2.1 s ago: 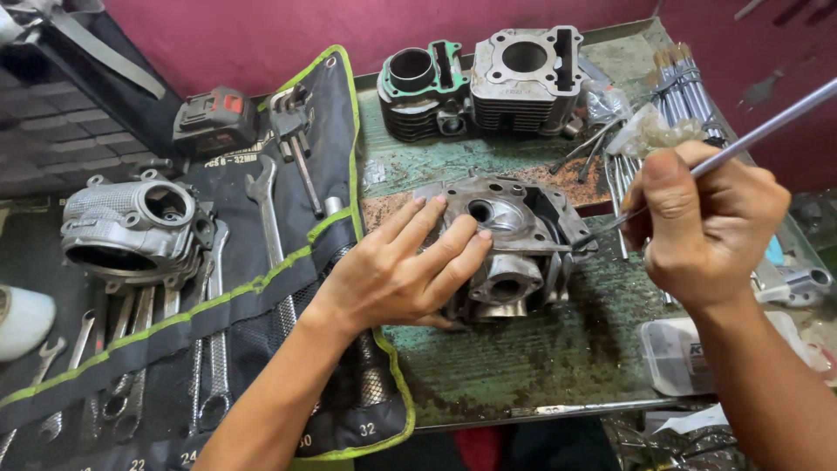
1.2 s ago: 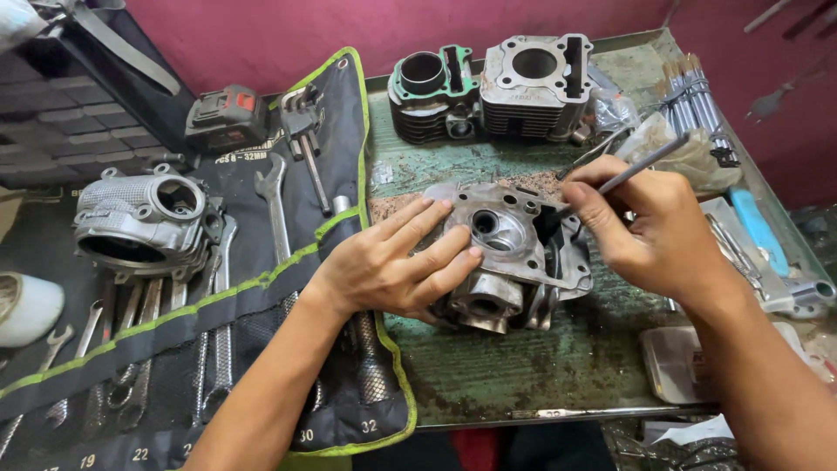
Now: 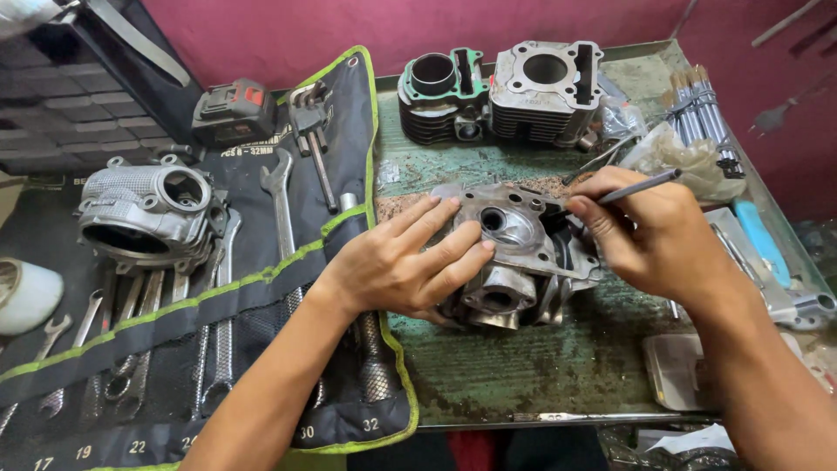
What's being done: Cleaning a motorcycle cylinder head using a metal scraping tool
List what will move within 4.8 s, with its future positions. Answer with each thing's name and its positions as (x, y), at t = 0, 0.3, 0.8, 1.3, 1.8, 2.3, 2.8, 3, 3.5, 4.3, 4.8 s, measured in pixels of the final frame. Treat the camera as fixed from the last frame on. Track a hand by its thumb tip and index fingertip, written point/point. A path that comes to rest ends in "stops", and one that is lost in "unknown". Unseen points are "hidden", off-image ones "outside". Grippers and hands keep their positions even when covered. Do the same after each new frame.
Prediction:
thin silver-handled brush tool: (615, 196) (692, 183) (674, 197) (677, 192) (685, 180) (662, 196) (661, 200) (632, 194) (646, 185) (633, 210) (668, 192)
left hand: (464, 301)/(488, 249) (460, 330)/(484, 246) (461, 317)/(484, 249) (452, 324)/(473, 245) (448, 319)/(472, 247) (451, 317)/(474, 249) (450, 318)/(475, 252) (452, 297)/(474, 248) (458, 323)/(480, 251) (481, 277)/(505, 254) (465, 303)/(485, 238)
right hand: (575, 208)/(569, 200) (626, 179)/(617, 186) (610, 180)/(603, 175) (613, 178)/(604, 175) (621, 172)/(607, 183) (599, 194)/(589, 205) (608, 189)/(596, 199) (581, 197)/(579, 206) (596, 192)/(588, 209) (589, 194)/(592, 198) (608, 188)/(601, 198)

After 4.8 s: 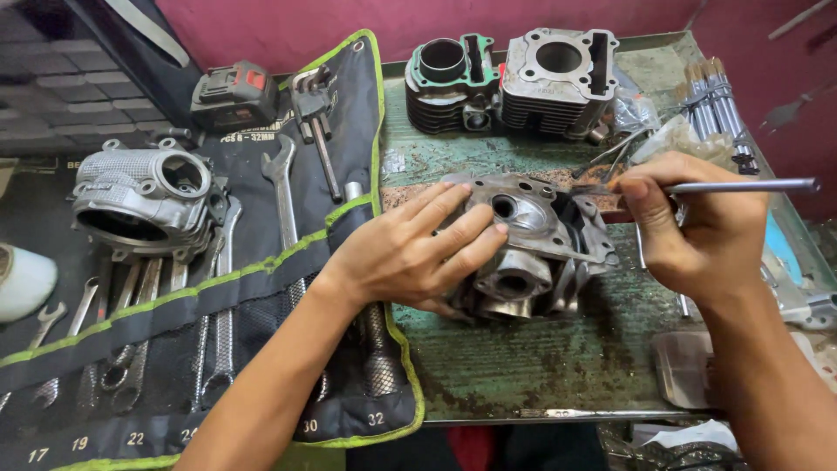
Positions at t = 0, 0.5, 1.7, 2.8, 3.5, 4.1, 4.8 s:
grimy metal cylinder head: (526, 241) (517, 243) (522, 218) (475, 166) (480, 180) (483, 181) (493, 180)
thin silver-handled brush tool: (693, 187) (679, 184) (732, 178) (720, 168) (659, 196) (595, 201) (617, 176)
left hand: (478, 299)/(500, 231) (464, 326)/(486, 227) (520, 317)/(482, 174) (489, 242)/(467, 150) (485, 283)/(447, 159) (511, 276)/(459, 130) (494, 272)/(478, 149)
right hand: (629, 182)/(621, 193) (622, 184)/(614, 200) (684, 155)/(655, 171) (676, 144)/(649, 161) (622, 188)/(591, 190) (566, 200)/(569, 193) (579, 179)/(581, 188)

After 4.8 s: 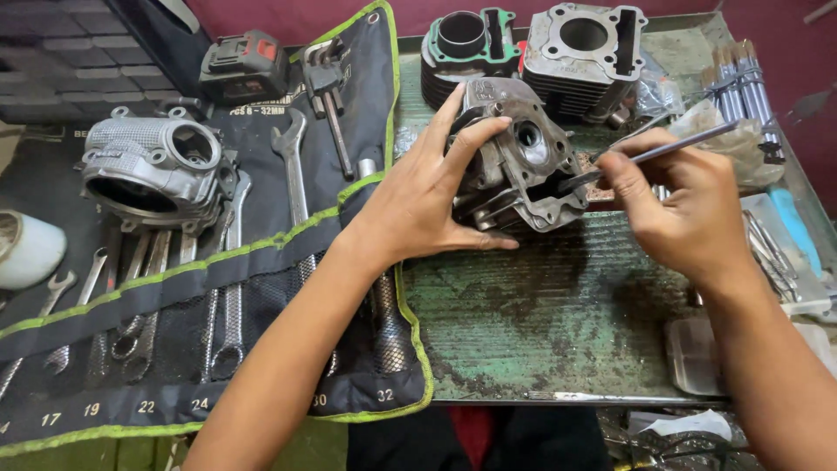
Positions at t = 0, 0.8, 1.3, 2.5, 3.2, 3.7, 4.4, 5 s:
thin silver-handled brush tool: (647, 156) (716, 140) (672, 155) (671, 151) (682, 165) (673, 128) (674, 112) (679, 111)
left hand: (513, 252)/(505, 123) (503, 250)/(493, 125) (504, 250)/(488, 126) (495, 261)/(471, 113) (486, 249)/(470, 113) stops
right hand: (607, 158)/(608, 168) (684, 123)/(675, 133) (633, 150)/(625, 161) (646, 139)/(622, 160) (651, 146)/(637, 191) (636, 123)/(632, 156) (654, 100)/(633, 135) (656, 104)/(638, 132)

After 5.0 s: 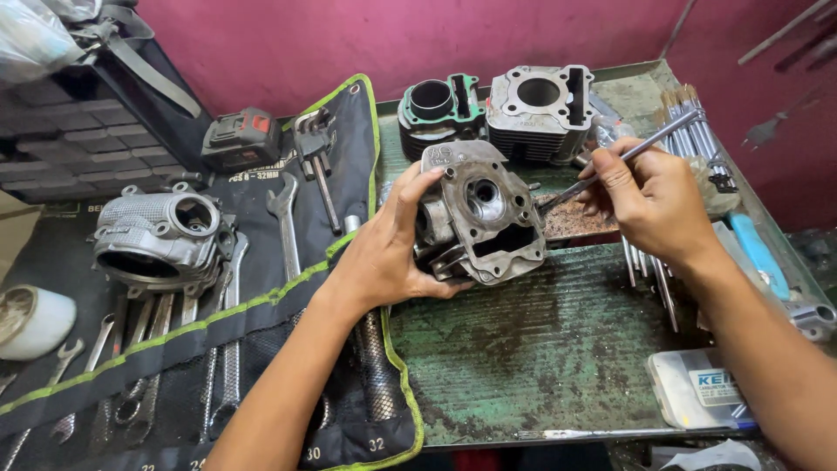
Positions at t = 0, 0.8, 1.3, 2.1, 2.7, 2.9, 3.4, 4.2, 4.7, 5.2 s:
thin silver-handled brush tool: (617, 160) (618, 160) (619, 159) (620, 160) (612, 176) (605, 180) (614, 165) (606, 169) (619, 171) (627, 172)
right hand: (596, 155)/(586, 178) (598, 154)/(588, 181) (599, 153)/(588, 172) (607, 149)/(593, 174) (589, 173)/(583, 190) (579, 182)/(580, 190) (581, 169)/(577, 185) (603, 156)/(584, 177) (612, 155)/(590, 193) (620, 156)/(599, 187)

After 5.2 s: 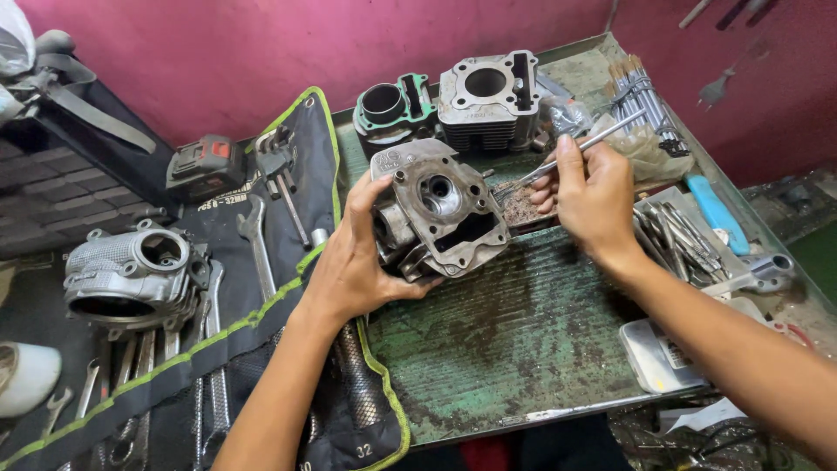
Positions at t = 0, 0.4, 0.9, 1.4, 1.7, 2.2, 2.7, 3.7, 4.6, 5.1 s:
thin silver-handled brush tool: (570, 152) (553, 152) (538, 160) (532, 168) (539, 161) (538, 178) (572, 142) (565, 144) (559, 157) (529, 181)
right hand: (561, 137)/(547, 170) (529, 152)/(529, 171) (517, 166)/(523, 184) (511, 174)/(514, 184) (518, 165)/(516, 178) (511, 182)/(510, 189) (561, 129)/(546, 156) (553, 133)/(544, 160) (537, 159)/(535, 165) (507, 191)/(508, 185)

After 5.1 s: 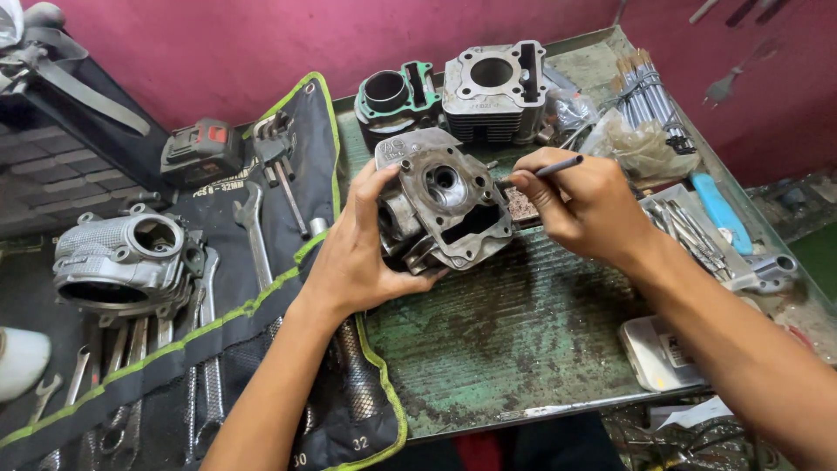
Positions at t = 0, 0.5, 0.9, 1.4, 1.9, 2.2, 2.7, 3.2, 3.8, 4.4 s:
thin silver-handled brush tool: (539, 173) (535, 156) (516, 132) (554, 120) (554, 134) (563, 140) (569, 135) (562, 150) (553, 153) (551, 159)
right hand: (517, 182)/(517, 177) (511, 165)/(512, 172) (497, 150)/(507, 170) (532, 123)/(532, 138) (543, 122)/(541, 145) (547, 131)/(546, 153) (535, 140)/(542, 151) (528, 157)/(534, 167) (519, 163)/(524, 168) (518, 169)/(515, 171)

